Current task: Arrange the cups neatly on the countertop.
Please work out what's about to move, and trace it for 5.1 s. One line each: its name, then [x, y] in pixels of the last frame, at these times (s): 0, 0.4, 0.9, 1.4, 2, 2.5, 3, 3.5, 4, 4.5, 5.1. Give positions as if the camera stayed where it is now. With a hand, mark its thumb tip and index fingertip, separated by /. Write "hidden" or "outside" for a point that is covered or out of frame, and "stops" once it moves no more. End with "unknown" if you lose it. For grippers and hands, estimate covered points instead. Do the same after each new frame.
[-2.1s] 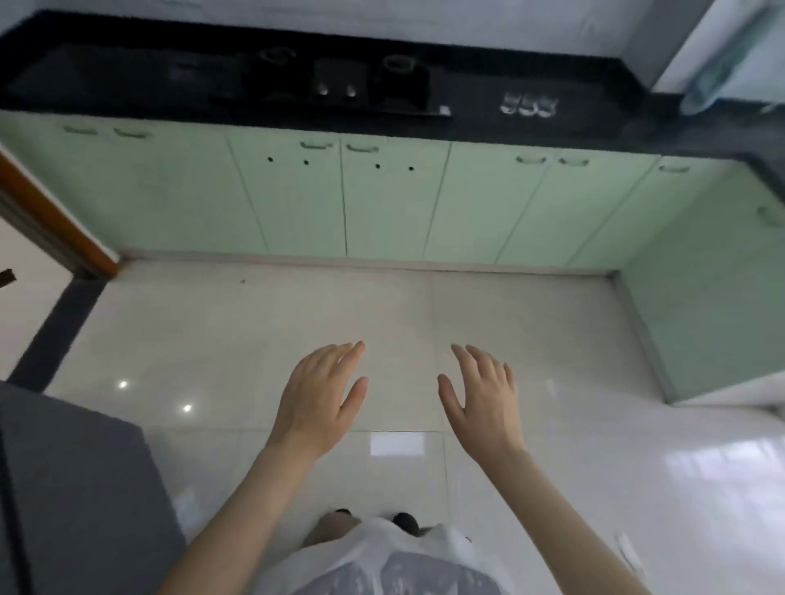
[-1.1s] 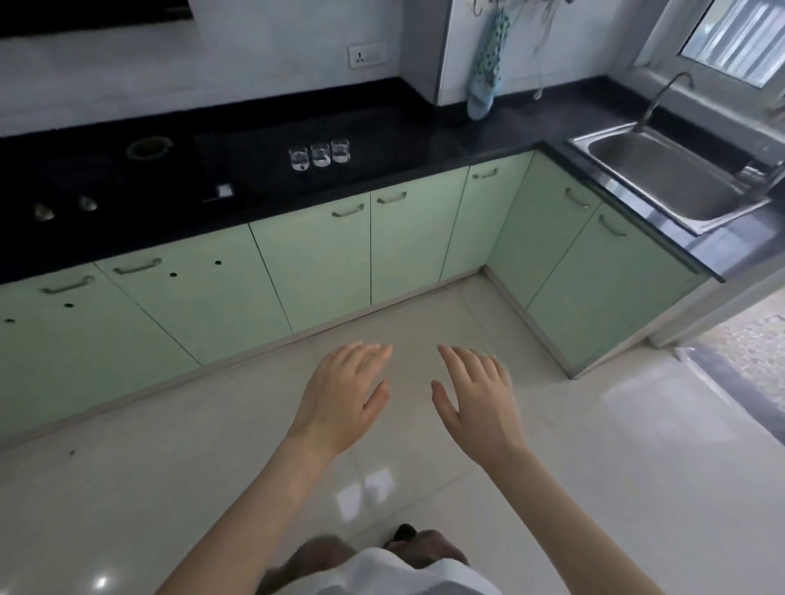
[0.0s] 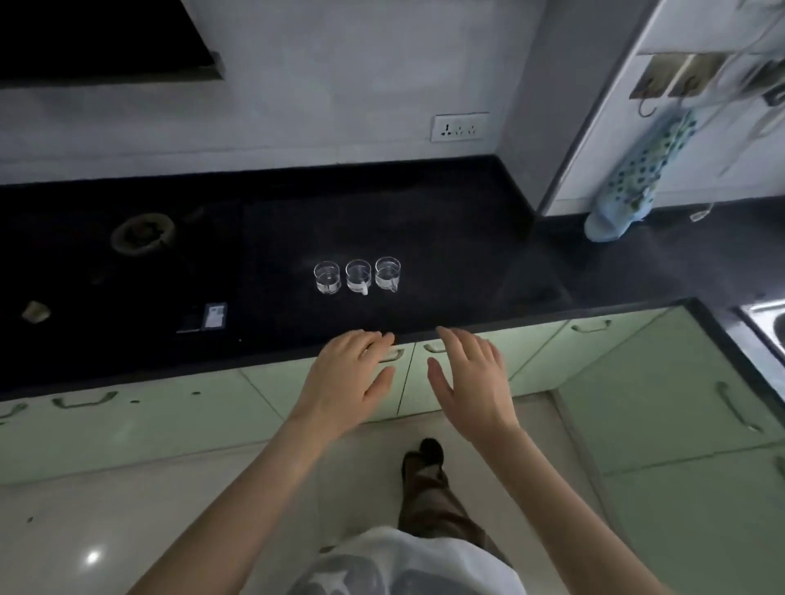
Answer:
small clear glass cup: [358, 276] [358, 276] [358, 276] [360, 273] [361, 273] [366, 260] [354, 233] [282, 317] [117, 567] outside outside
small clear glass cup: [388, 274] [388, 274] [388, 274] [387, 271] [388, 270] [394, 255] [387, 228] [320, 282] [161, 478] outside outside
left hand: [387, 369]/[386, 338] [391, 286]/[383, 265] [371, 273]/[355, 242] [371, 282]/[353, 261] [371, 279]/[357, 260] [374, 266]/[361, 244] [366, 242]/[347, 215] [301, 319]/[267, 304] [154, 546]/[67, 570] outside outside
right hand: [434, 360]/[445, 331] [432, 273]/[431, 254] [380, 266]/[389, 236] [380, 279]/[392, 257] [381, 278]/[391, 258] [386, 263]/[396, 244] [383, 241]/[384, 221] [323, 295]/[322, 283] [164, 509]/[144, 476] outside outside

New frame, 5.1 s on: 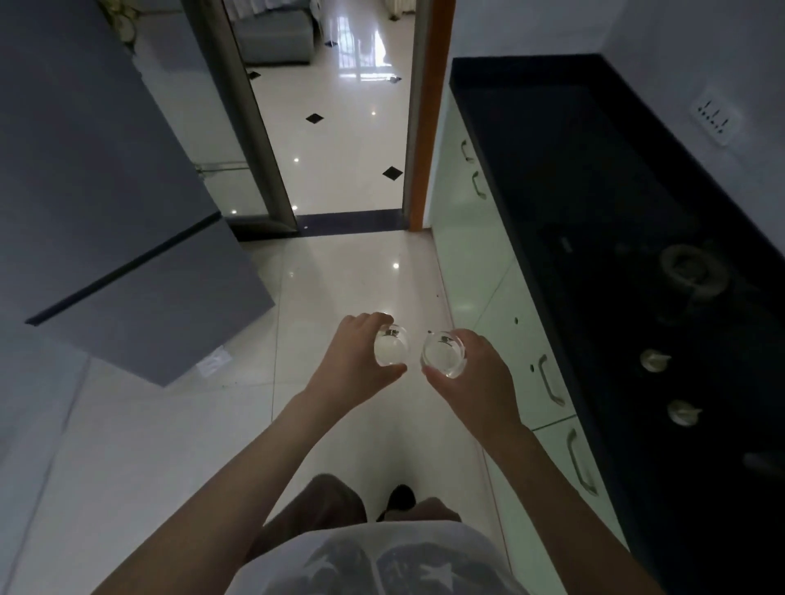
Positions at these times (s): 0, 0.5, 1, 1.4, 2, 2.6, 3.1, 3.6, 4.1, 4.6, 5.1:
small clear glass cup: [391, 345] [403, 235] [427, 164] [463, 126] [498, 95] [518, 82] [553, 78] [578, 72] [589, 75] stops
small clear glass cup: [444, 353] [441, 243] [458, 174] [493, 136] [518, 103] [529, 83] [562, 83] [587, 83] [598, 82] [600, 86] [597, 88]
left hand: [404, 369]/[389, 321] [408, 242]/[406, 209] [428, 162]/[435, 137] [464, 120]/[473, 100] [496, 88]/[502, 77] [512, 74]/[530, 63] [550, 71]/[563, 60] [577, 68]/[582, 60] [587, 71]/[592, 64] [587, 76]/[595, 68] [598, 54]/[608, 46]
right hand: [422, 366]/[448, 334] [422, 244]/[444, 230] [440, 167]/[463, 166] [481, 132]/[494, 131] [505, 98]/[520, 96] [519, 76]/[532, 75] [552, 78]/[565, 77] [578, 75]/[594, 80] [591, 75]/[601, 81] [593, 77]/[605, 86] [604, 59]/[620, 70]

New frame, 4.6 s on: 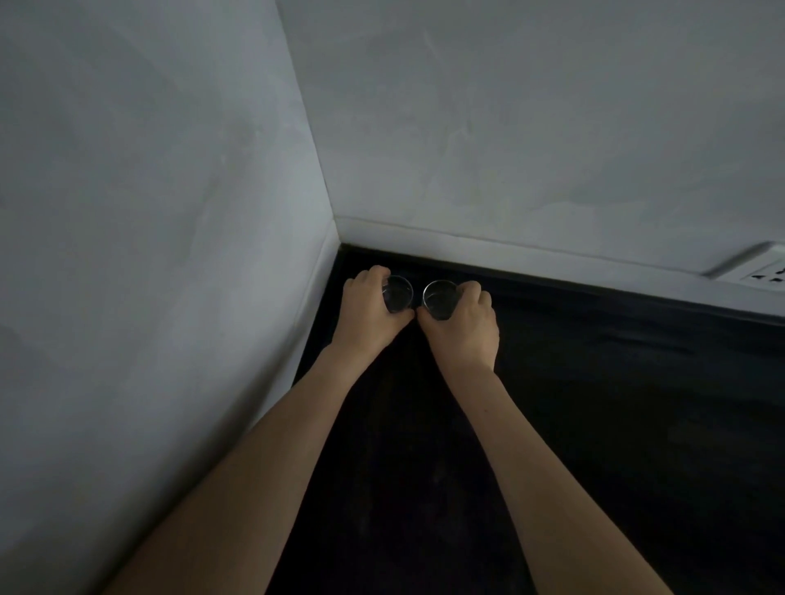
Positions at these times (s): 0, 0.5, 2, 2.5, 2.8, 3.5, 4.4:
left hand: [410, 313]/[393, 283] [426, 304]/[411, 264] unknown
right hand: [421, 306]/[454, 295] [455, 303]/[486, 279] unknown

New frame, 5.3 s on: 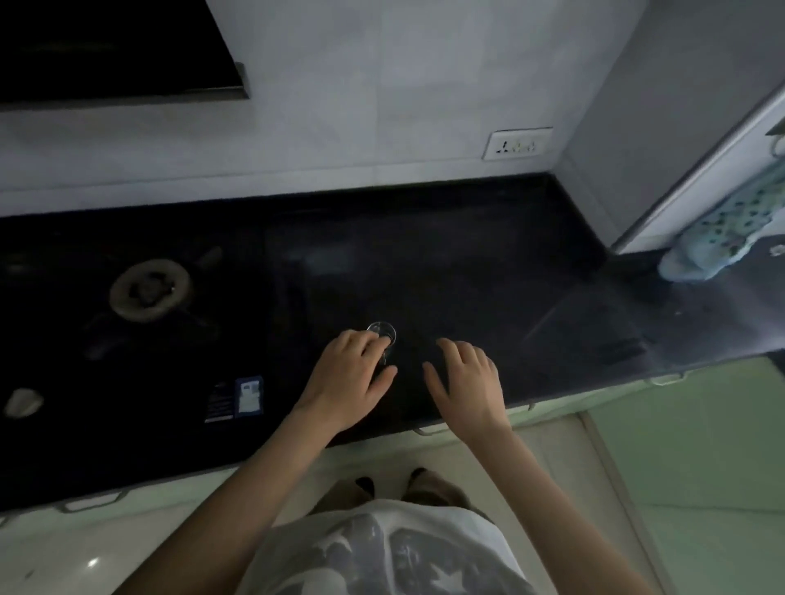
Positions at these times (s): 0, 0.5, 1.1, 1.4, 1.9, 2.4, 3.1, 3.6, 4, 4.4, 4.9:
small clear glass cup: [381, 336] [381, 336] [380, 338] [382, 337] [388, 299] [390, 288] [244, 477] outside outside outside outside
left hand: [393, 366]/[386, 336] [376, 351]/[353, 319] [374, 351]/[368, 326] [377, 350]/[371, 324] [373, 303]/[365, 289] [366, 289]/[373, 286] [203, 519]/[220, 497] outside outside outside outside
right hand: [428, 361]/[440, 338] [401, 353]/[395, 307] [385, 348]/[375, 313] [383, 350]/[376, 324] [386, 316]/[387, 289] [391, 305]/[388, 278] [250, 512]/[236, 477] outside outside outside outside

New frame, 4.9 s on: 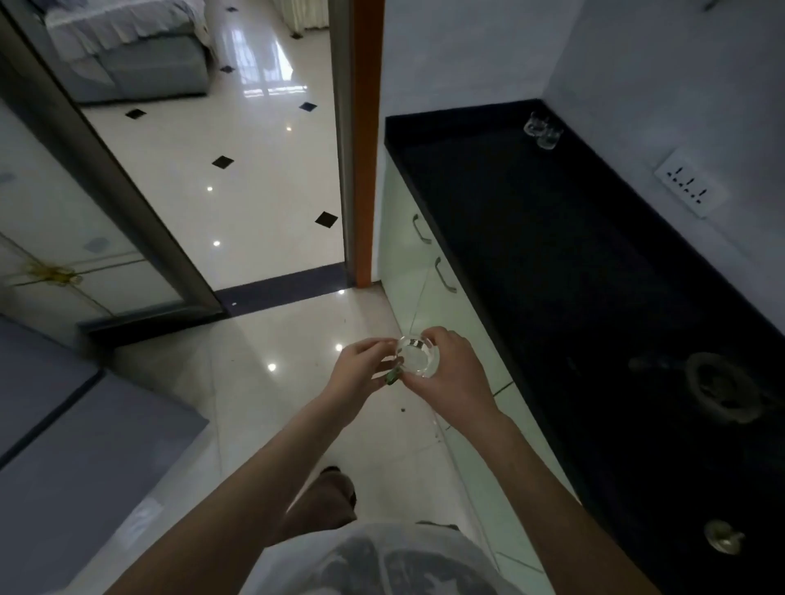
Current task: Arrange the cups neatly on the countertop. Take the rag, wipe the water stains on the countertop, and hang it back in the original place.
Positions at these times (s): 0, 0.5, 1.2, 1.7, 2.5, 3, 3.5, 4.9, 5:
small clear glass cup: [417, 357] [411, 233] [471, 135] [498, 106] [554, 119] [566, 133] [563, 141] [556, 129] [556, 129]
left hand: [394, 346]/[403, 345] [398, 224]/[405, 229] [462, 135]/[468, 139] [494, 105]/[498, 114] [547, 118]/[548, 126] [554, 139]/[557, 136] [553, 145]/[554, 142] [545, 90]/[561, 97] [520, 112]/[537, 120]
right hand: [396, 368]/[414, 341] [394, 234]/[414, 222] [462, 134]/[476, 134] [487, 109]/[504, 108] [540, 128]/[558, 123] [553, 142]/[566, 137] [554, 147]/[568, 142] [551, 126]/[572, 139] [523, 143]/[542, 160]

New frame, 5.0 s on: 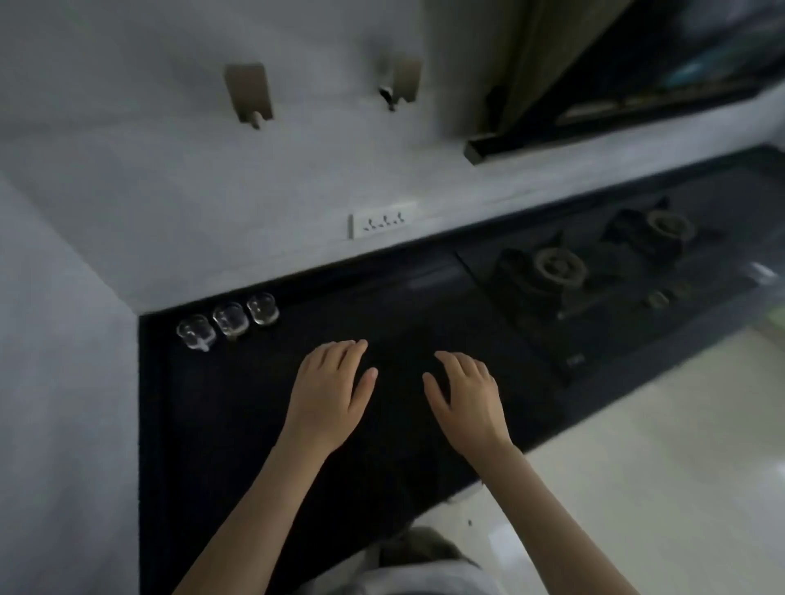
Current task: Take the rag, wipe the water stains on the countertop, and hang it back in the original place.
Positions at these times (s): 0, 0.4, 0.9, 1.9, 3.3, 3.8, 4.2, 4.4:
left hand: [371, 369]/[363, 344] [462, 440]/[457, 405] [718, 506]/[690, 459] outside outside outside outside outside
right hand: [427, 373]/[438, 352] [515, 465]/[530, 441] [782, 554]/outside outside outside outside outside outside

